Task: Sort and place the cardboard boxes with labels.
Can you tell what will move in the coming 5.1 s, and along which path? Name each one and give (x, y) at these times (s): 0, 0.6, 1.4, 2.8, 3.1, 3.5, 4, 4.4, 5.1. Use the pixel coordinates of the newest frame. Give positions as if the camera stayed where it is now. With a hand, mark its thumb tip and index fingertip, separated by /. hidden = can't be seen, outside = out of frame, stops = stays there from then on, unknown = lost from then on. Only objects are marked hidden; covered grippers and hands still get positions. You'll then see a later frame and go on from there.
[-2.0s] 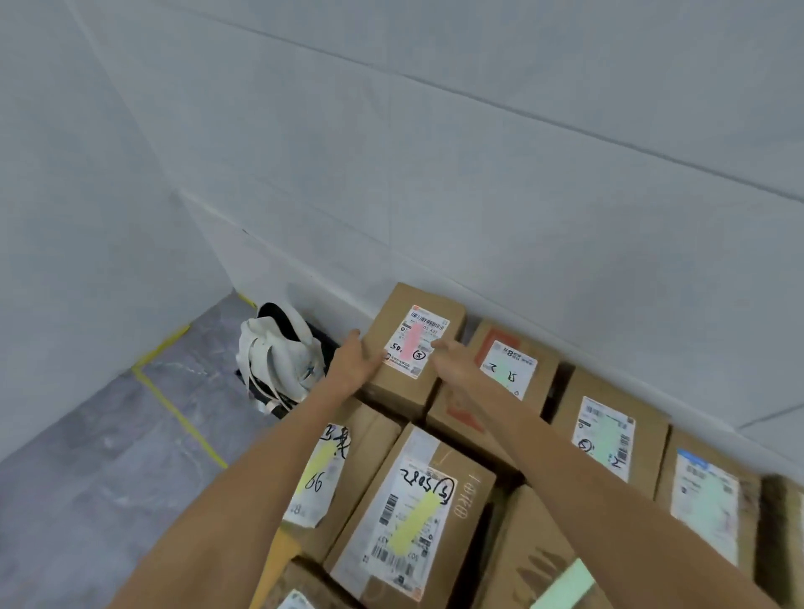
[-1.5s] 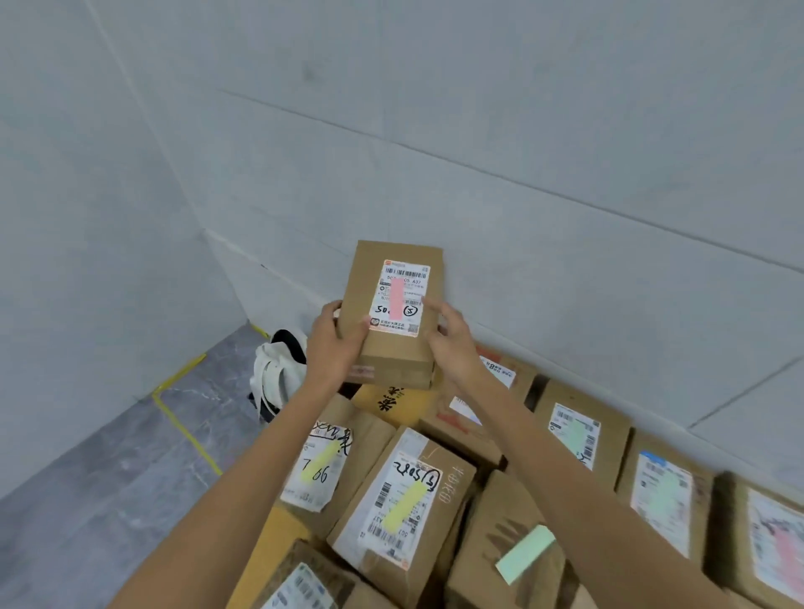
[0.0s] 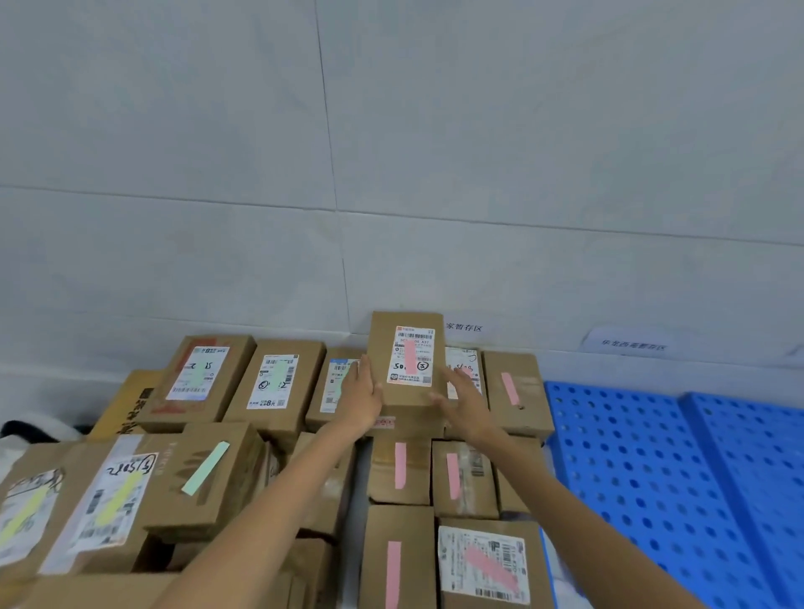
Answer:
brown box with white label and pink tag: (407, 364) (382, 354) stops
red-printed box with pink tag: hidden outside outside (561, 506) (428, 493) (412, 476) (415, 470) stops
left hand: (380, 382)/(368, 355) (708, 462)/(714, 446) outside (516, 515)/(533, 507) (389, 516)/(404, 501) (389, 490)/(389, 463) (765, 517)/(772, 490) outside outside
right hand: (431, 391)/(436, 363) (799, 488)/(769, 478) outside (600, 546)/(574, 504) (455, 539)/(439, 491) (461, 511)/(446, 463) outside outside outside

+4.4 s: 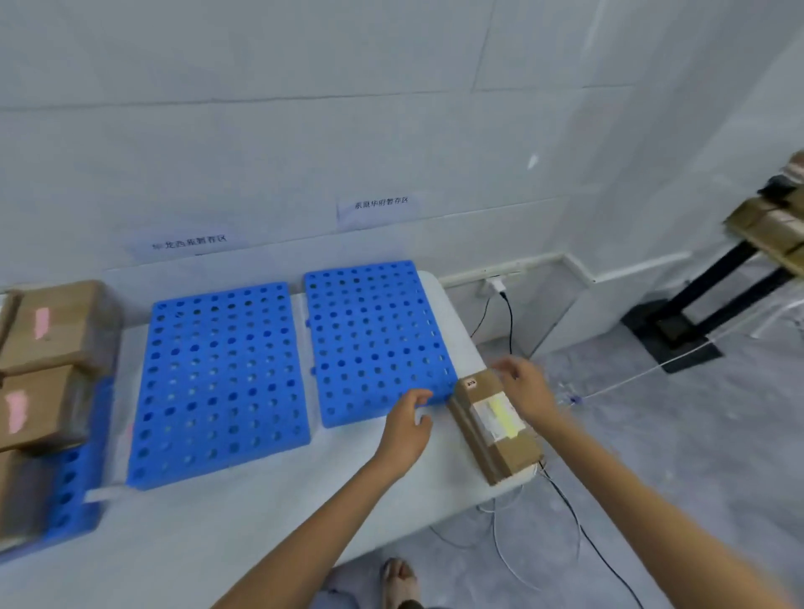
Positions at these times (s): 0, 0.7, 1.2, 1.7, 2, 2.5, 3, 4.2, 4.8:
small narrow box with yellow tag and red sticker: (495, 423) (468, 394) (222, 351) (161, 310) (165, 311) (168, 306) (168, 306) (168, 306) (158, 304)
long narrow box with yellow tag: outside outside outside outside outside outside outside outside (17, 303)
left hand: (424, 419)/(429, 398) (452, 405)/(456, 371) (187, 367)/(181, 338) (123, 328)/(127, 303) (129, 319)/(119, 297) outside outside outside outside
right hand: (506, 377)/(490, 369) (475, 383)/(486, 373) (220, 361)/(217, 335) (142, 314)/(135, 293) (177, 321)/(166, 288) outside outside outside outside

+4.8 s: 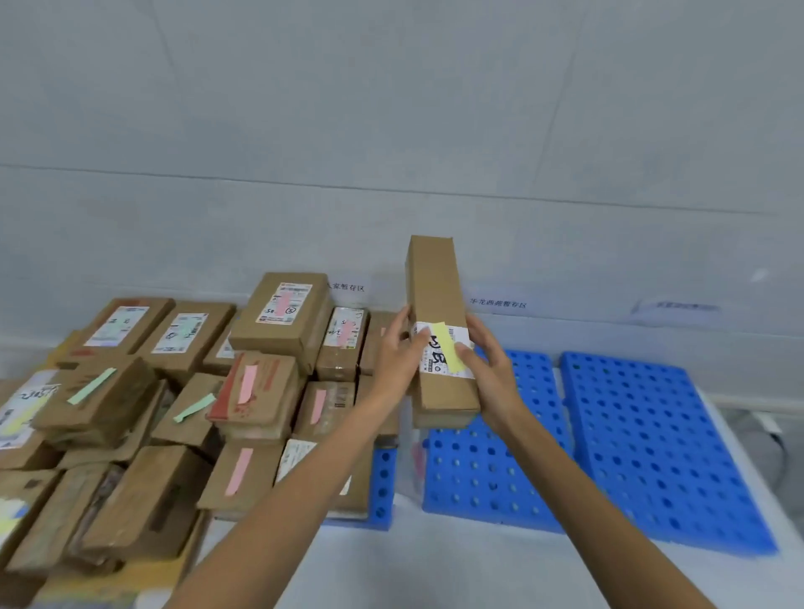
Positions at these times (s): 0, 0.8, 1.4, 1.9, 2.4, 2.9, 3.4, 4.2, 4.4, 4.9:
long narrow box with yellow tag: (440, 333) (521, 364) (494, 381) stops
box with white tape and yellow tag: (15, 512) (15, 512) (15, 512) (15, 512) (15, 512) (18, 523) outside (303, 377) (417, 400) (458, 426)
left hand: (428, 328)/(413, 305) (475, 352)/(478, 344) (455, 383)/(467, 361) (384, 369)/(394, 345) (46, 467)/(61, 438) outside outside (264, 370)/(253, 364) (392, 398)/(386, 387) (442, 423)/(447, 408)
right hand: (457, 348)/(463, 318) (534, 372)/(537, 356) (504, 402)/(512, 379) (460, 364)/(453, 367) (133, 436)/(117, 445) outside outside (315, 378)/(319, 347) (440, 403)/(443, 375) (475, 444)/(472, 411)

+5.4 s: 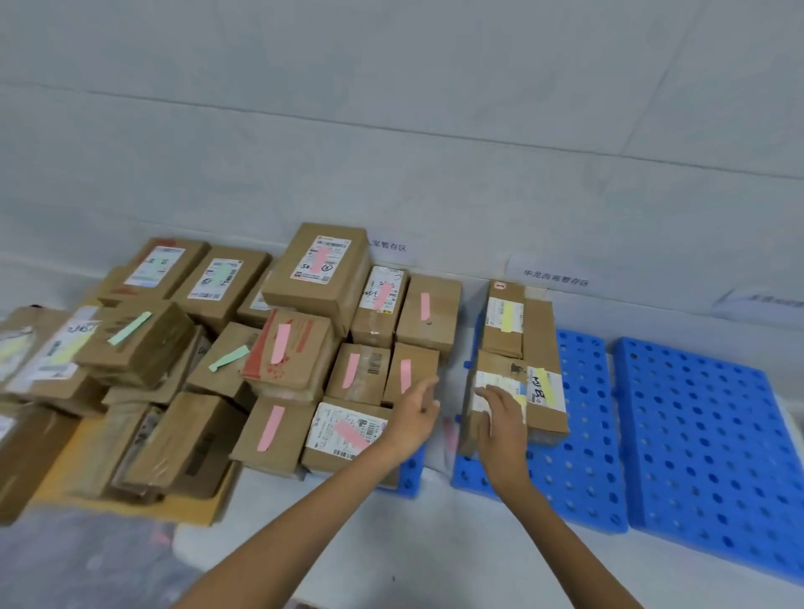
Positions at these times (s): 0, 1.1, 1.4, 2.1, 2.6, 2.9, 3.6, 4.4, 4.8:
brown box with handwritten label and yellow tag: (186, 446) (163, 430) (163, 402) (363, 362) (601, 349) (585, 331) (551, 308) stops
left hand: (434, 400)/(439, 376) (119, 462)/(116, 438) (100, 438)/(75, 398) (313, 372)/(311, 327) (556, 339)/(551, 318) (525, 326)/(521, 301) (508, 326)/(502, 302) (239, 356)/(255, 351) (98, 423)/(115, 415)
right hand: (488, 417)/(477, 393) (108, 447)/(197, 404) (132, 417)/(209, 372) (361, 383)/(402, 352) (634, 356)/(634, 346) (617, 326)/(611, 325) (591, 304)/(600, 302) (318, 363)/(314, 364) (156, 396)/(154, 409)

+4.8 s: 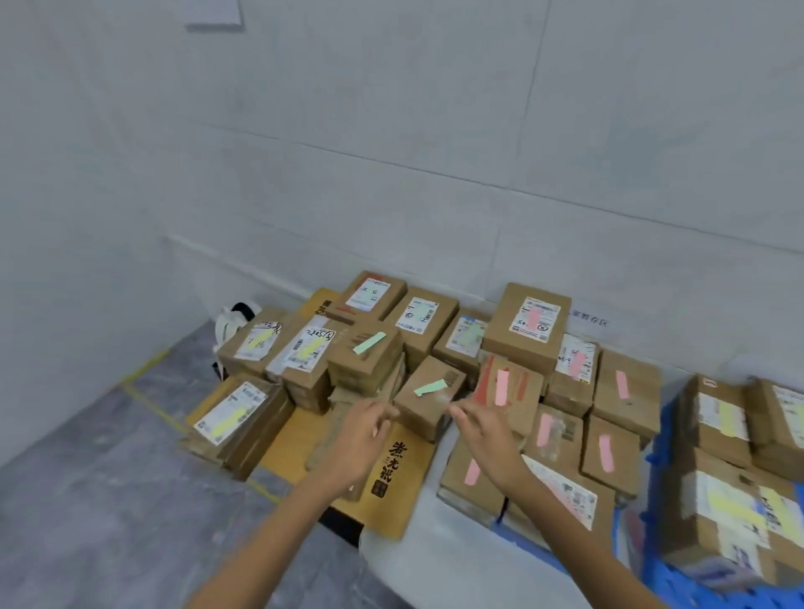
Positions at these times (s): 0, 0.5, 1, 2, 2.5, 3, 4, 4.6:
small taped box with yellow tag: (332, 442) (347, 452) (342, 421) outside (803, 516) (803, 504) stops
worn flat box with yellow tag: (236, 421) (236, 421) (236, 421) hidden hidden hidden (244, 424) (263, 386)
left hand: (390, 419)/(402, 416) (322, 435)/(309, 415) (315, 425)/(307, 393) (779, 489)/(750, 454) (739, 531)/(745, 490) (718, 489)/(718, 453) (206, 429)/(193, 408) (224, 380)/(217, 377)
right hand: (449, 409)/(440, 420) (359, 440)/(361, 432) (350, 418)/(358, 397) outside outside outside (249, 440)/(268, 433) (263, 386)/(276, 371)

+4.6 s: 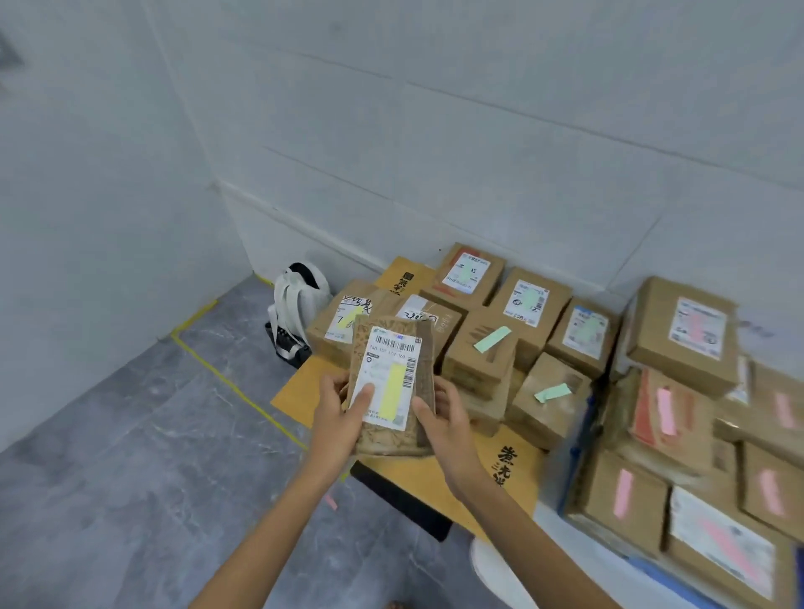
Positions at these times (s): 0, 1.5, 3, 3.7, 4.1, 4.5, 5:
worn flat box with yellow tag: (391, 383) outside hidden hidden hidden hidden outside
large white-taped box with yellow tag: (427, 316) (427, 316) (427, 316) (423, 332) (414, 347) (398, 322) (720, 368)
left hand: (370, 385)/(356, 379) outside (630, 409)/(619, 375) (399, 340)/(391, 340) (392, 341)/(385, 332) (371, 315)/(366, 295) (731, 399)/(730, 349)
right hand: (414, 395)/(424, 377) outside (782, 436)/(754, 439) (414, 368)/(418, 348) (416, 383)/(432, 353) (426, 365)/(433, 332) outside

